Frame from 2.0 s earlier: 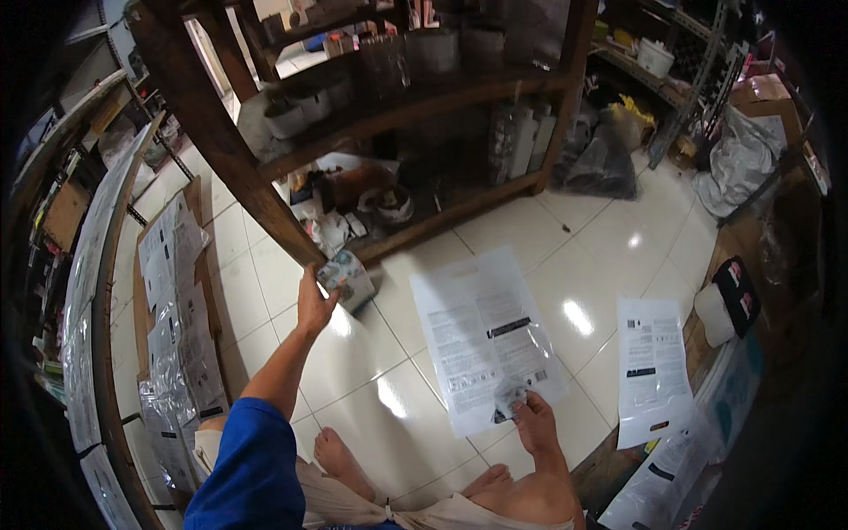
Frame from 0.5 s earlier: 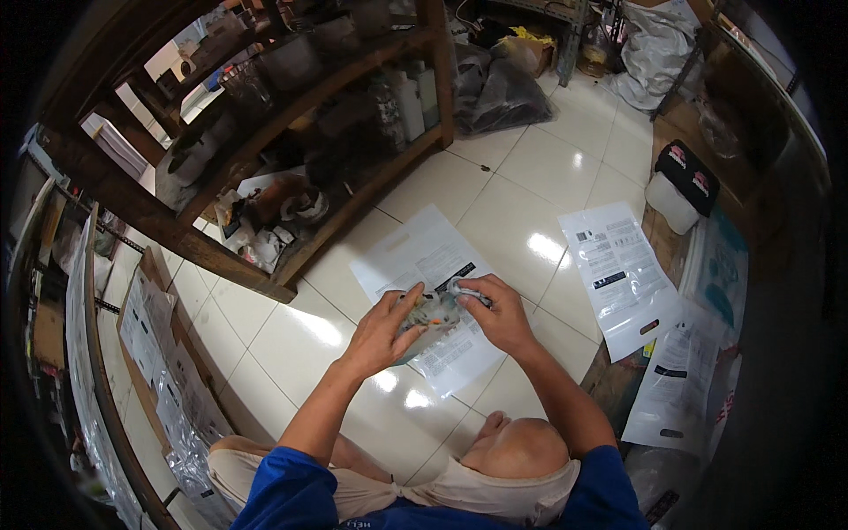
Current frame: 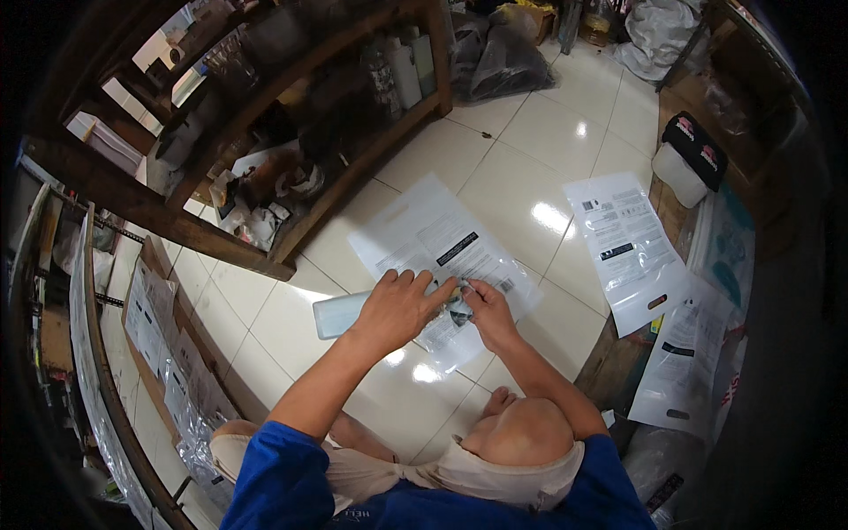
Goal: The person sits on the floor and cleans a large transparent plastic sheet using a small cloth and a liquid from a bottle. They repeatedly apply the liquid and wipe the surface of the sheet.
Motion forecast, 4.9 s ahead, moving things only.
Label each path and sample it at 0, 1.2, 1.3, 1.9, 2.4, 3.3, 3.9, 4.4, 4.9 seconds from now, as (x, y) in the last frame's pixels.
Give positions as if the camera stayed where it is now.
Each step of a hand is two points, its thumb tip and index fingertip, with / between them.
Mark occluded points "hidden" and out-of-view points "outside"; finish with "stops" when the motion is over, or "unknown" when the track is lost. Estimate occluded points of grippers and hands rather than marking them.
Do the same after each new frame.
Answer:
stained translucent plastic bottle: (367, 311) (363, 298) (363, 298) (340, 276) (308, 281) stops
small ink-stained gray cloth: (460, 306) (454, 303) (454, 302) (473, 289) (482, 316) (461, 354) (453, 359) (442, 334) (404, 289)
left hand: (431, 314)/(453, 279) (426, 307)/(447, 275) (426, 308)/(446, 275) (332, 284)/(312, 255) (312, 307)/(278, 304) (472, 399)/(459, 369) (484, 409)/(481, 386) stops
right hand: (463, 290)/(456, 286) (466, 285)/(458, 278) (466, 285)/(458, 278) (484, 278)/(477, 272) (485, 318)/(484, 304) (471, 359)/(462, 348) (465, 366)/(457, 362) (452, 342)/(446, 338) (413, 294)/(409, 294)

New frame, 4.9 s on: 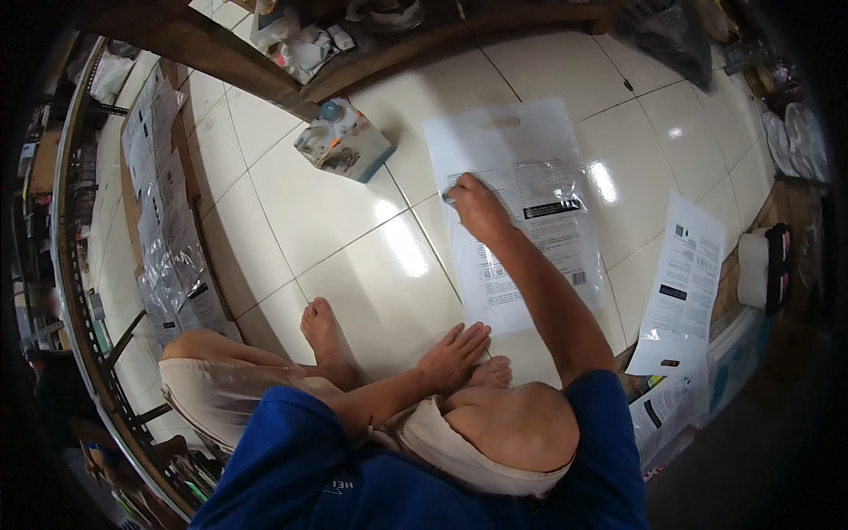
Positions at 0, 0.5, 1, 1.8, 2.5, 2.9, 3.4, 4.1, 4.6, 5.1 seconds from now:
small ink-stained gray cloth: (452, 195) (447, 190) (455, 211) (475, 184) (468, 188) (541, 175) (535, 184) (472, 213) (534, 195) (519, 183)
left hand: (475, 365)/(485, 341) (478, 372)/(487, 346) (478, 372)/(487, 348) (452, 235)/(432, 174) (446, 252)/(427, 190) unknown
right hand: (460, 207)/(455, 203) (456, 204)/(448, 199) (460, 223)/(453, 219) (474, 192)/(473, 188) (465, 203)/(463, 195) (531, 181)/(532, 180) (525, 185)/(527, 184) (484, 226)/(489, 217) (532, 203)/(529, 200) (510, 190)/(511, 188)

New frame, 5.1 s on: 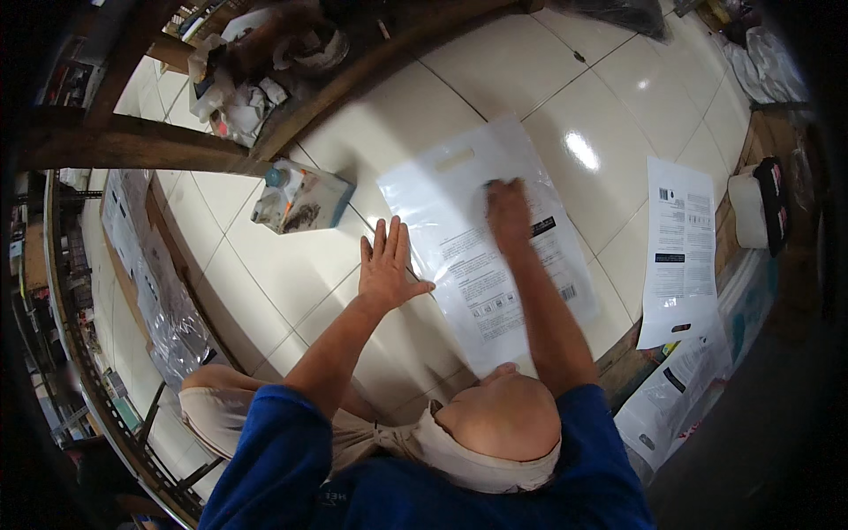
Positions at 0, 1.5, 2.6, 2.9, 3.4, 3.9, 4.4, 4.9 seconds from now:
small ink-stained gray cloth: (493, 187) (513, 190) (433, 257) (518, 213) (506, 221) (507, 221) (476, 241) (488, 208)
right hand: (485, 196)/(485, 193) (502, 205)/(501, 197) (451, 260)/(449, 252) (507, 227)/(508, 217) (490, 233)/(490, 226) (525, 215)/(522, 212) (476, 253)/(476, 241) (485, 222)/(485, 217)

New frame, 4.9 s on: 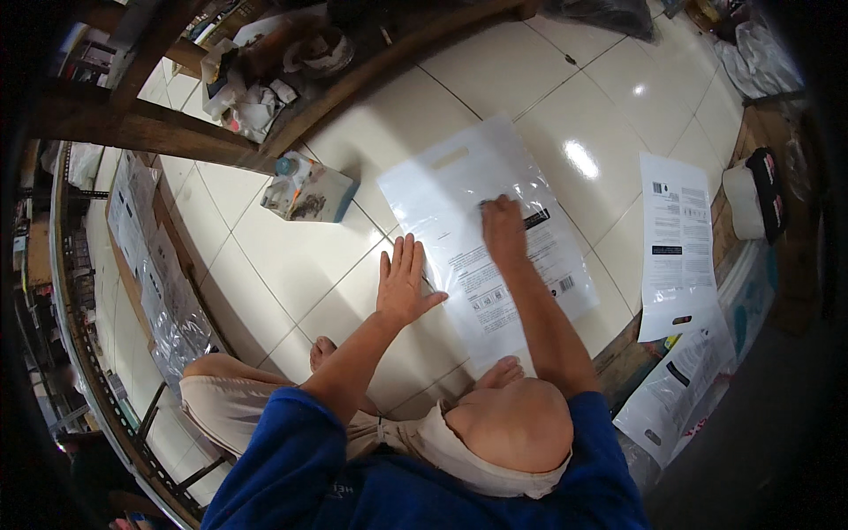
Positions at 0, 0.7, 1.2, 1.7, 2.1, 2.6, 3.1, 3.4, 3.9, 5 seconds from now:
small ink-stained gray cloth: (486, 205) (424, 251) (458, 246) (515, 216) (484, 230) (493, 204) (466, 216) (487, 212) (532, 209) (472, 310)
right hand: (484, 218)/(484, 213) (439, 252)/(438, 247) (469, 246)/(472, 243) (514, 225)/(514, 225) (493, 233)/(493, 230) (488, 214)/(488, 211) (470, 227)/(467, 221) (490, 221)/(489, 220) (531, 204)/(531, 205) (477, 318)/(473, 314)

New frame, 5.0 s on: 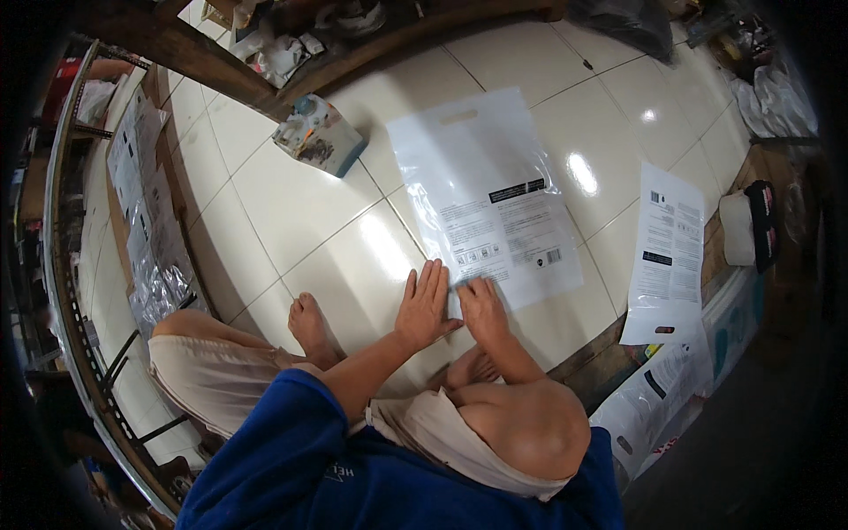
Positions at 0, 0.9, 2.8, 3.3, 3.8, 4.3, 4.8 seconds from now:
small ink-stained gray cloth: (464, 285) (472, 284) (480, 256) (500, 254) (490, 260) (481, 251) (483, 262)
left hand: (459, 324)/(444, 268) (462, 322)/(442, 265) (453, 221)/(455, 234) (479, 247)/(481, 230) (477, 247)/(485, 246) (465, 237)/(471, 234) (480, 253)/(486, 250)
right hand: (467, 294)/(464, 289) (478, 291)/(476, 283) (515, 254)/(506, 238) (513, 262)/(517, 242) (509, 285)/(502, 276) (506, 272)/(500, 256) (484, 261)/(491, 239)

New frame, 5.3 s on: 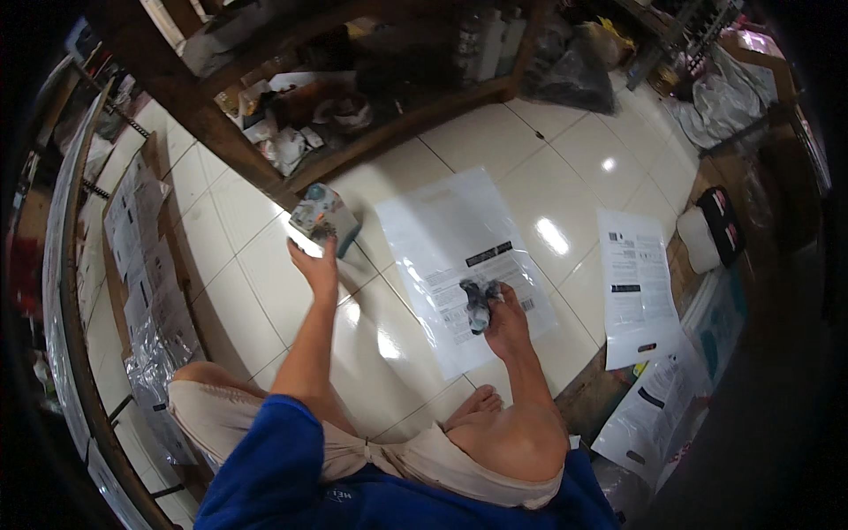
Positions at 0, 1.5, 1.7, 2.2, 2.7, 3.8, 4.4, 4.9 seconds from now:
stained translucent plastic bottle: (325, 220) (432, 283) (425, 276) (437, 258) (436, 249) (436, 251) (425, 253) (333, 224)
small ink-stained gray cloth: (478, 302) (496, 291) (491, 291) (486, 297) (482, 289) (479, 288) (476, 280) (514, 310)
left hand: (332, 237)/(300, 236) (436, 301)/(449, 257) (433, 298)/(454, 258) (456, 279)/(479, 264) (450, 269)/(471, 259) (443, 269)/(467, 257) (396, 267)/(398, 230) (320, 235)/(299, 223)
right hand: (489, 303)/(492, 283) (489, 295)/(497, 285) (486, 299)/(494, 283) (486, 296)/(485, 281) (486, 292)/(488, 280) (485, 292)/(484, 279) (482, 289)/(486, 271) (515, 320)/(520, 303)

